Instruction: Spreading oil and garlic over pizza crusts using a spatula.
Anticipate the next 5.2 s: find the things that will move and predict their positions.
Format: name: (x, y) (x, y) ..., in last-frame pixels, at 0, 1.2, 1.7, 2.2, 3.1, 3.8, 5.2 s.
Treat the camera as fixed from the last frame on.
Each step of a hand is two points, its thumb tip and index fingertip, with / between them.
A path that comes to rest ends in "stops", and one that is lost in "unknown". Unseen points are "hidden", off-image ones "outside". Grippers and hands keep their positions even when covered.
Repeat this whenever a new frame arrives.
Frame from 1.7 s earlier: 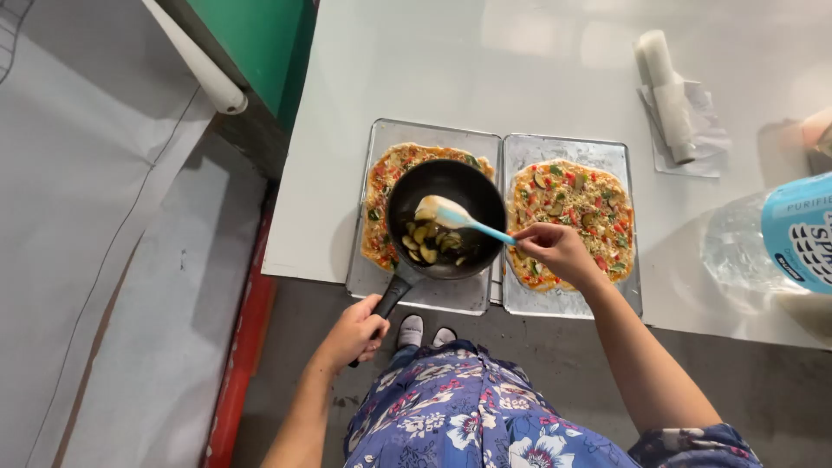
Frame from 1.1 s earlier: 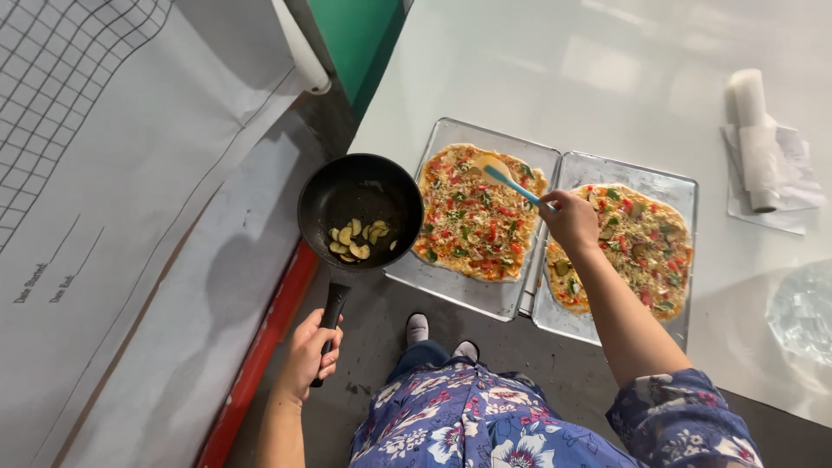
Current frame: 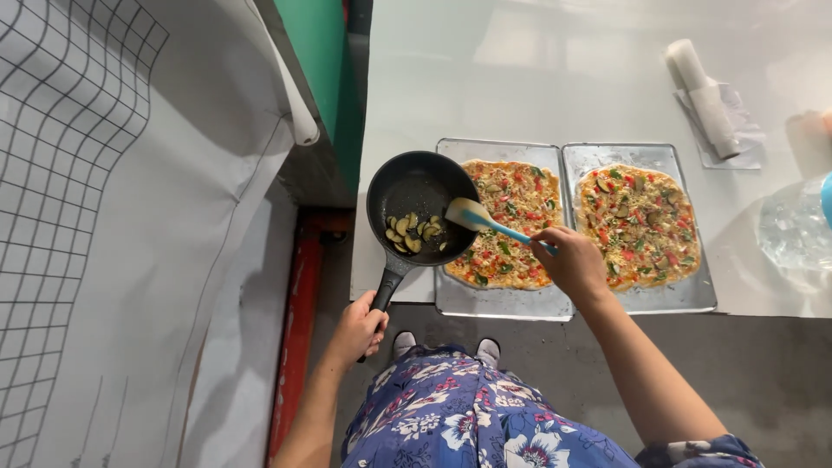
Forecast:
black frying pan: (422, 211) (385, 211) (407, 205) (408, 205) (406, 206) (400, 212) (406, 214)
spatula with blue handle: (497, 227) (544, 213) (575, 207) (583, 209) (474, 233) (443, 237) (427, 237)
pile of cooked zucchini slices: (412, 233) (375, 234) (394, 226) (395, 227) (394, 228) (382, 234) (385, 238)
left hand: (382, 314)/(385, 313) (350, 318)/(355, 312) (361, 309)/(367, 302) (363, 308)/(370, 301) (368, 306)/(369, 304) (353, 298)/(355, 303) (362, 302)/(364, 306)
right hand: (530, 245)/(533, 242) (567, 251)/(566, 247) (601, 242)/(599, 232) (606, 245)/(607, 233) (507, 249)/(509, 247) (475, 249)/(475, 244) (461, 254)/(461, 246)

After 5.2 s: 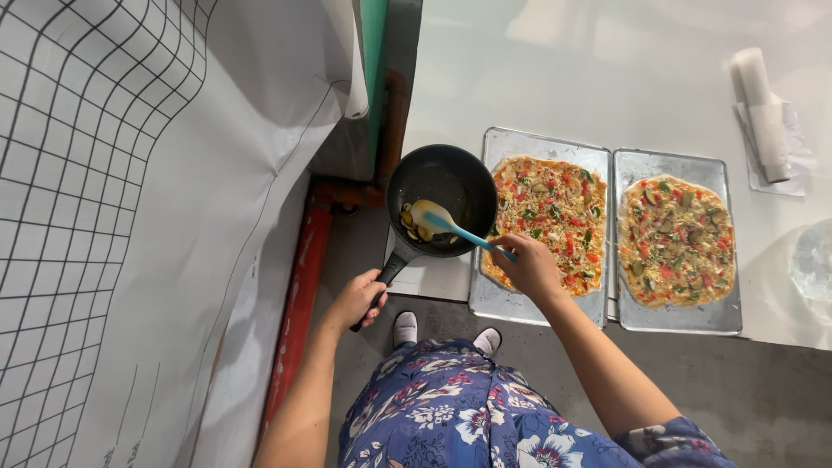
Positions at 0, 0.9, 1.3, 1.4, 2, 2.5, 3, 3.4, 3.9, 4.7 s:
black frying pan: (441, 203) (442, 200) (443, 199) (440, 199) (436, 193) (439, 194) (438, 196) (429, 196) (438, 186) (500, 212)
spatula with blue handle: (459, 230) (541, 222) (561, 227) (571, 229) (490, 221) (482, 231) (463, 233) (494, 234) (553, 257) (541, 250)
pile of cooked zucchini slices: (415, 224) (426, 218) (426, 218) (424, 218) (421, 214) (420, 215) (415, 215) (412, 217) (418, 206) (473, 226)
left hand: (383, 286)/(384, 290) (387, 284)/(390, 288) (388, 285)/(393, 288) (387, 285)/(393, 287) (392, 283)/(395, 285) (393, 282)/(396, 286) (390, 284)/(393, 288) (381, 288)/(381, 293) (384, 281)/(389, 281) (423, 294)/(419, 301)
right hand: (492, 253)/(492, 245) (566, 271)/(562, 262) (576, 266)/(580, 260) (589, 267)/(593, 261) (522, 239)/(523, 236) (516, 250)/(517, 246) (499, 259)/(497, 252) (529, 273)/(524, 267) (580, 294)/(581, 288) (571, 282)/(573, 275)

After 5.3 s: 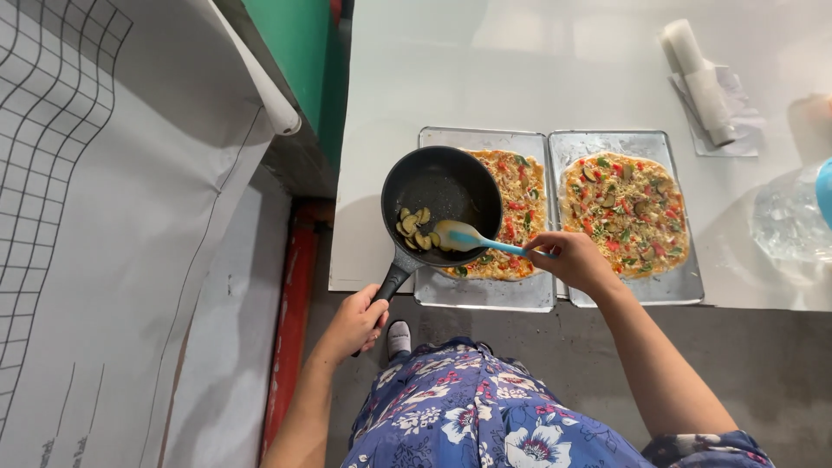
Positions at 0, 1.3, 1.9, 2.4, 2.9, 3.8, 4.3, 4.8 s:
black frying pan: (441, 208) (432, 196) (437, 201) (418, 191) (420, 191) (446, 205) (410, 196) (373, 193)
spatula with blue handle: (482, 242) (505, 227) (479, 239) (577, 247) (579, 256) (494, 243) (519, 193) (487, 178)
pile of cooked zucchini slices: (416, 229) (410, 217) (411, 219) (397, 214) (399, 212) (418, 224) (388, 220) (355, 219)
left hand: (386, 304)/(385, 311) (380, 292)/(382, 296) (381, 295)/(380, 303) (371, 290)/(374, 293) (373, 288)/(378, 289) (386, 298)/(383, 306) (366, 296)/(367, 300) (343, 301)/(347, 302)
right hand: (530, 258)/(526, 250) (544, 247)/(544, 241) (527, 258)/(523, 253) (600, 281)/(602, 270) (606, 287)/(608, 281) (536, 250)/(531, 242) (555, 233)/(549, 227) (517, 202)/(514, 194)

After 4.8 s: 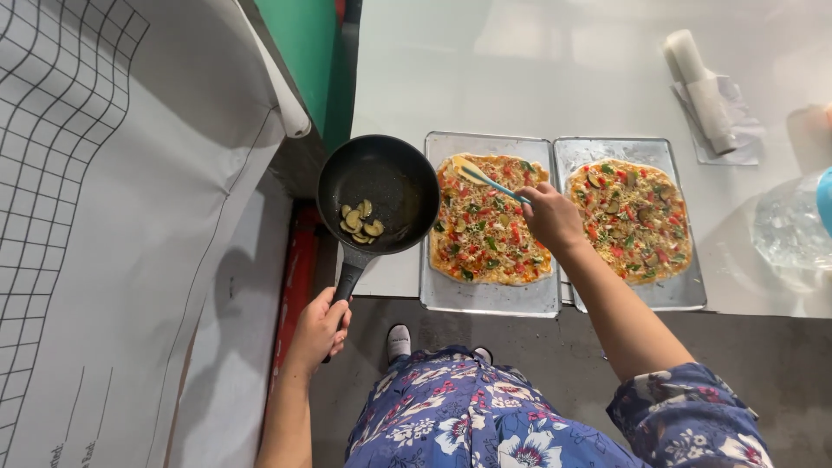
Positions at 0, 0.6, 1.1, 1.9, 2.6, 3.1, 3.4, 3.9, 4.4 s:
black frying pan: (378, 196) (377, 197) (384, 196) (420, 198) (413, 197) (395, 188) (396, 191) (431, 193) (431, 196)
spatula with blue handle: (491, 183) (488, 183) (500, 175) (456, 218) (486, 201) (533, 186) (569, 180) (488, 221) (481, 228)
pile of cooked zucchini slices: (360, 222) (359, 223) (366, 219) (397, 219) (391, 220) (376, 213) (376, 216) (406, 215) (404, 217)
left hand: (347, 303)/(351, 305) (345, 303)/(348, 306) (351, 298)/(355, 299) (376, 296)/(374, 304) (372, 295)/(372, 301) (358, 292)/(362, 294) (358, 292)/(363, 294) (382, 289)/(382, 295) (384, 292)/(385, 296)
right hand: (521, 208)/(518, 200) (522, 204)/(518, 199) (531, 208)/(534, 195) (491, 239)/(488, 230) (523, 239)/(517, 233) (559, 211)/(559, 207) (589, 212)/(593, 201) (521, 239)/(519, 234) (520, 249)/(517, 243)

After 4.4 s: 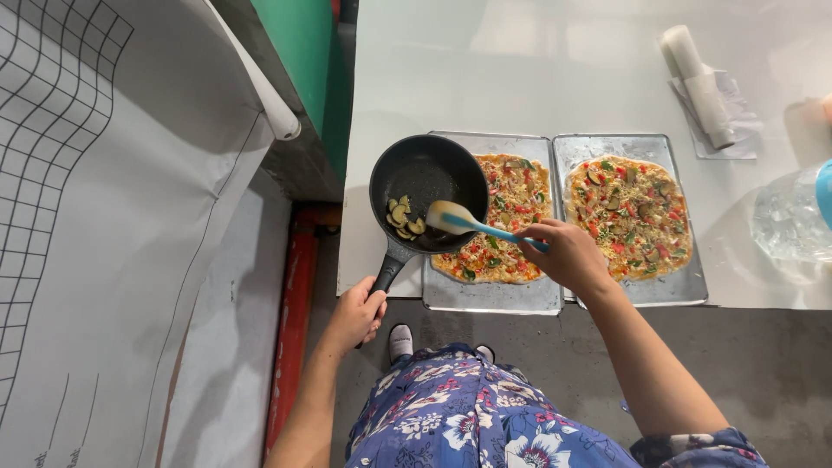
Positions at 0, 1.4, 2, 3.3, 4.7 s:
spatula with blue handle: (480, 227) (454, 237) (444, 235) (428, 237) (486, 228)
right hand: (519, 248)/(516, 241) (496, 258)/(490, 247) (486, 259)/(481, 250) (471, 267)/(464, 258) (521, 252)/(520, 243)

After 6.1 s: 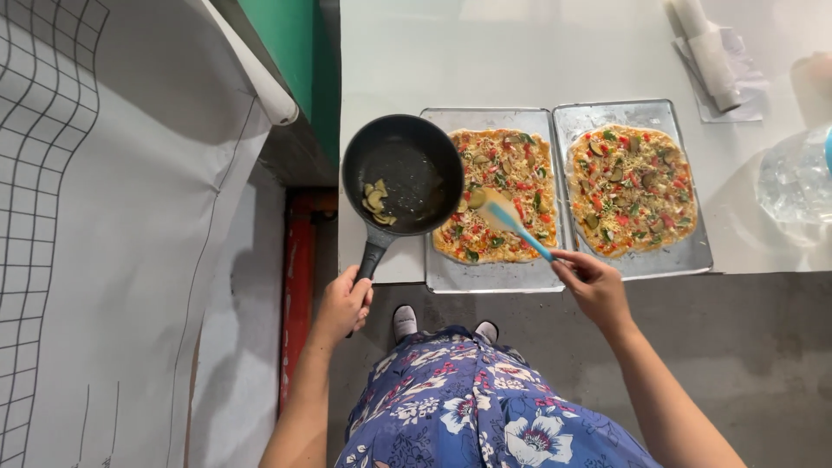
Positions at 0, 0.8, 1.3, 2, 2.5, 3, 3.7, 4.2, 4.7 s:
black frying pan: (402, 177) (402, 179) (407, 179) (456, 193) (451, 189) (442, 184) (433, 179) (471, 195) (469, 200)
spatula with blue handle: (515, 226) (505, 261) (516, 275) (481, 222) (463, 221) (500, 221) (573, 254) (496, 225) (471, 210)
pile of cooked zucchini slices: (377, 202) (374, 203) (379, 202) (422, 212) (418, 214) (413, 206) (405, 202) (437, 214) (432, 212)
left hand: (369, 281)/(372, 284) (362, 281)/(368, 280) (362, 281)/(368, 279) (399, 290)/(396, 299) (401, 289)/(400, 297) (397, 284)/(398, 289) (387, 281)/(393, 280) (415, 290)/(414, 295) (414, 293)/(412, 300)
right hand: (552, 269)/(549, 254) (539, 296)/(540, 284) (548, 307)/(548, 294) (516, 252)/(513, 239) (504, 251)/(497, 236) (544, 264)/(538, 249) (605, 299)/(605, 282) (530, 256)/(527, 245) (501, 242)/(499, 230)

